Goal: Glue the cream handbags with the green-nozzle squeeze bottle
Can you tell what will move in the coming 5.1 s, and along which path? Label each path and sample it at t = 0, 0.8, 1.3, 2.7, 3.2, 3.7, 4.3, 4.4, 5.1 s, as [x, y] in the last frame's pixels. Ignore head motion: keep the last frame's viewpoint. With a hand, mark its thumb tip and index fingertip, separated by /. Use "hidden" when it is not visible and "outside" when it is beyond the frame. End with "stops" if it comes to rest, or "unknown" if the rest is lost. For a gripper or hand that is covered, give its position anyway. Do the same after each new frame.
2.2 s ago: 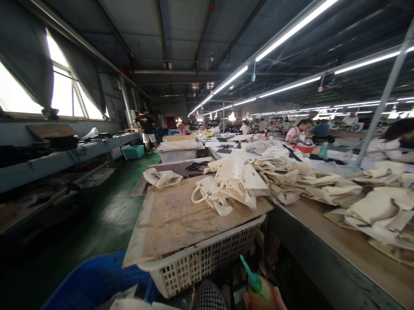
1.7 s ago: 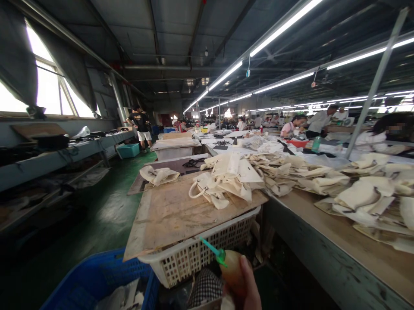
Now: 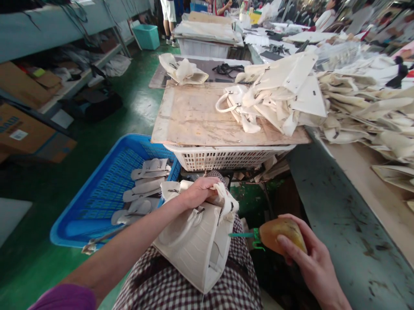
green-nozzle glue squeeze bottle: [279, 236] [282, 233] [282, 235] [284, 239] [284, 238] [308, 247] [257, 229] [257, 228] [256, 232]
cream textured handbag: [198, 237] [198, 236] [199, 236] [201, 236] [201, 233] [178, 199] [172, 208] [172, 209] [169, 212]
left hand: [222, 193]/[223, 200] [224, 193]/[224, 199] [224, 193]/[227, 199] [224, 193]/[228, 198] [223, 190]/[227, 195] [208, 201]/[217, 207] [192, 214]/[203, 216] [192, 213]/[201, 217] [189, 218]/[200, 220]
right hand: [279, 233]/[281, 219] [281, 233]/[287, 216] [281, 237]/[286, 219] [288, 237]/[284, 222] [286, 236]/[286, 221] [313, 243]/[306, 229] [256, 231]/[262, 216] [256, 231]/[261, 215] [255, 234]/[259, 218]

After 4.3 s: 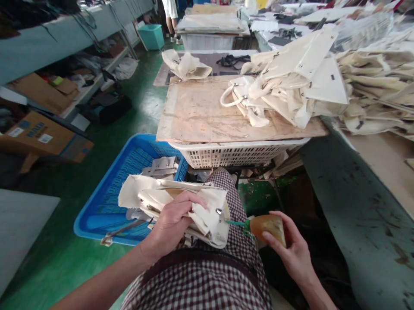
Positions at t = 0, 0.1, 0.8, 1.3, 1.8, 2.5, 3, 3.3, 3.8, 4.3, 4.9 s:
green-nozzle glue squeeze bottle: [266, 229] [265, 228] [265, 232] [268, 234] [268, 241] [268, 240] [264, 238] [265, 241] [264, 252] [267, 239] [261, 236]
cream textured handbag: [175, 207] [174, 207] [172, 210] [171, 215] [169, 217] [161, 232] [162, 229] [163, 228] [164, 227] [166, 224] [165, 223]
left hand: [196, 212]/[206, 215] [196, 212]/[204, 216] [193, 216]/[203, 219] [192, 225]/[201, 227] [191, 226]/[201, 229] [185, 242]/[192, 245] [185, 240]/[195, 244] [187, 239]/[196, 242] [188, 239]/[195, 241] [191, 235]/[198, 237] [191, 233]/[198, 237]
right hand: [265, 232]/[271, 215] [264, 231]/[270, 214] [264, 234]/[268, 218] [267, 238]/[274, 221] [266, 245]/[271, 227] [267, 243]/[272, 226] [263, 237]/[267, 223] [265, 237]/[266, 226] [264, 249]/[262, 235] [265, 236]/[270, 226] [261, 235]/[267, 224]

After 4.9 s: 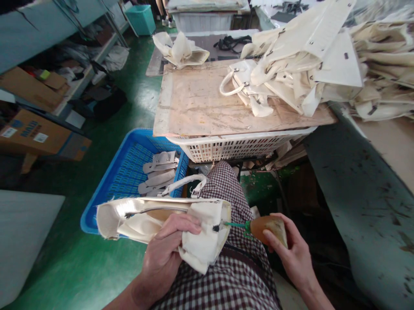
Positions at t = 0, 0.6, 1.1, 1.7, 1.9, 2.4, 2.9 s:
green-nozzle glue squeeze bottle: [267, 230] [269, 233] [271, 245] [273, 231] [272, 231] [270, 225] [293, 232]
right hand: [266, 230]/[272, 217] [270, 229]/[272, 220] [272, 239]/[268, 229] [272, 228]/[276, 219] [272, 227]/[276, 218] [270, 219]/[270, 214] [303, 226]/[281, 221]

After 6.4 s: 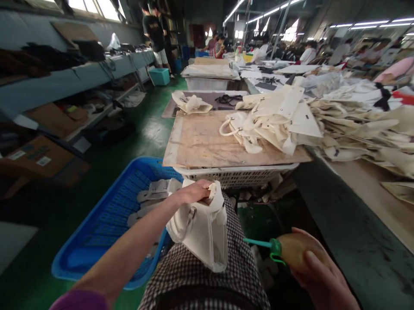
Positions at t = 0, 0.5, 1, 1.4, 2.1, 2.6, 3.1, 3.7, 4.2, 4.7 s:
green-nozzle glue squeeze bottle: [298, 251] [280, 234] [273, 226] [272, 241] [274, 239] [272, 261] [284, 251] [273, 241] [273, 258] [284, 262]
cream textured handbag: [202, 224] [211, 221] [211, 221] [212, 221] [212, 221] [211, 221] [203, 227] [204, 229] [204, 229] hidden
left hand: [214, 197]/[212, 200] [233, 194]/[227, 197] [229, 195]/[226, 197] [231, 196]/[227, 198] [231, 195]/[227, 197] [230, 195]/[227, 198] [214, 197]/[219, 201] stops
right hand: [306, 250]/[295, 231] [279, 235]/[283, 221] [270, 227]/[277, 215] [269, 242]/[272, 226] [272, 243]/[276, 226] [273, 264]/[275, 243] [283, 251]/[287, 235] [272, 245]/[278, 227] [272, 263]/[276, 242] [287, 259]/[283, 245]

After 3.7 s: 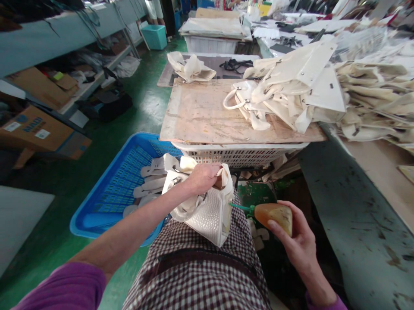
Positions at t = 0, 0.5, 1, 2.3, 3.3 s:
green-nozzle glue squeeze bottle: [272, 217] [269, 232] [280, 235] [266, 244] [265, 244]
cream textured handbag: [201, 203] [201, 203] hidden [173, 216] [171, 217]
right hand: [269, 221]/[278, 205] [268, 236]/[274, 218] [283, 233]/[280, 221] [266, 244]/[268, 230] [264, 244]/[268, 230]

